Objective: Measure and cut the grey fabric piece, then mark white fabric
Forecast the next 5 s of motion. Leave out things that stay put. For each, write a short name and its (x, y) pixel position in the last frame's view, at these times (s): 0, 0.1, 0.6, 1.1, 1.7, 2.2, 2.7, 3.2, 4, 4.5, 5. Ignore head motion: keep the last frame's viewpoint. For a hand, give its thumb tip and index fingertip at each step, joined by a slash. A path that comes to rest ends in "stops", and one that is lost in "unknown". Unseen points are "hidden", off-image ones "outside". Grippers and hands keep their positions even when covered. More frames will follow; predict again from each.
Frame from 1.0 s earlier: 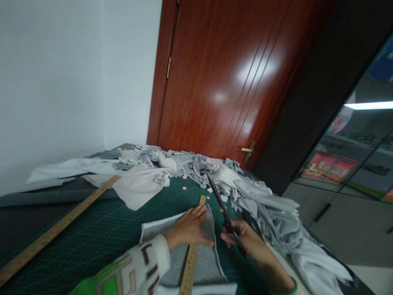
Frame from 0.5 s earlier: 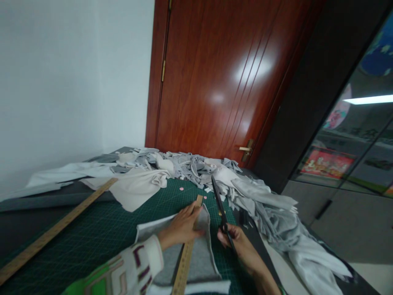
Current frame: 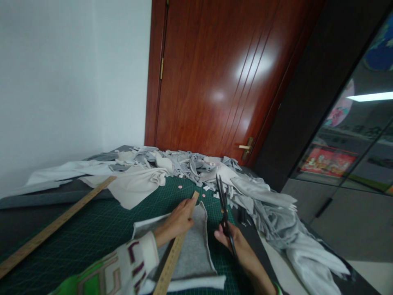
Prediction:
black tailor's scissors: (224, 212) (220, 217) (222, 214) (223, 211) (217, 216) (221, 212) (226, 212) (225, 211) (256, 210) (254, 216) (275, 249)
short wooden ruler: (177, 246) (176, 245) (173, 242) (163, 215) (161, 211) (163, 214) (166, 217) stops
grey fabric piece with curled white edges: (183, 252) (183, 252) (183, 252) (183, 252) (183, 252) (183, 252) (179, 246) (180, 251) (220, 250) (233, 252) hidden
left hand: (189, 222)/(198, 199) (188, 220)/(198, 198) (193, 208)/(193, 198) (180, 183)/(180, 184) (174, 183)/(173, 182) unknown
right hand: (214, 232)/(221, 236) (211, 234)/(223, 237) (213, 230)/(221, 235) (215, 230)/(220, 234) (211, 233)/(219, 239) (215, 229)/(219, 234) (218, 225)/(222, 232) (219, 225)/(223, 230) (226, 219)/(225, 222) (227, 233)/(230, 229) (236, 278)/(236, 268)

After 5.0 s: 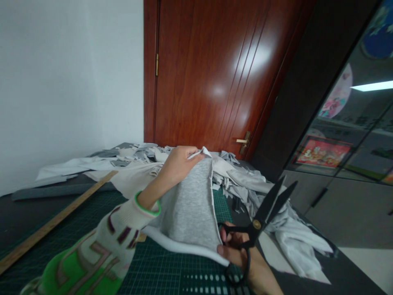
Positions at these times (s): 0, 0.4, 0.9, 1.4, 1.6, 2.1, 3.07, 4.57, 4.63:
black tailor's scissors: (255, 227) (283, 250) (232, 242) (235, 244) (230, 241) (208, 223) (210, 222) (207, 207) (207, 205)
grey fabric piece with curled white edges: (186, 210) (185, 220) (189, 230) (186, 233) (182, 231) (181, 237) (185, 246) (186, 232) (186, 232)
left hand: (205, 153)/(201, 163) (200, 149)/(191, 161) (206, 192)/(200, 196) (199, 247)/(206, 237) outside/(216, 280) outside/(230, 290) outside (203, 260)/(200, 271) (206, 262)/(202, 272)
right hand: (220, 249)/(222, 244) (232, 282)/(234, 272) (216, 266)/(225, 265) (223, 264)/(227, 263) (223, 261)/(227, 260) (215, 234)/(222, 236) (225, 235)/(226, 234) (219, 216)/(222, 216) (219, 215)/(220, 215)

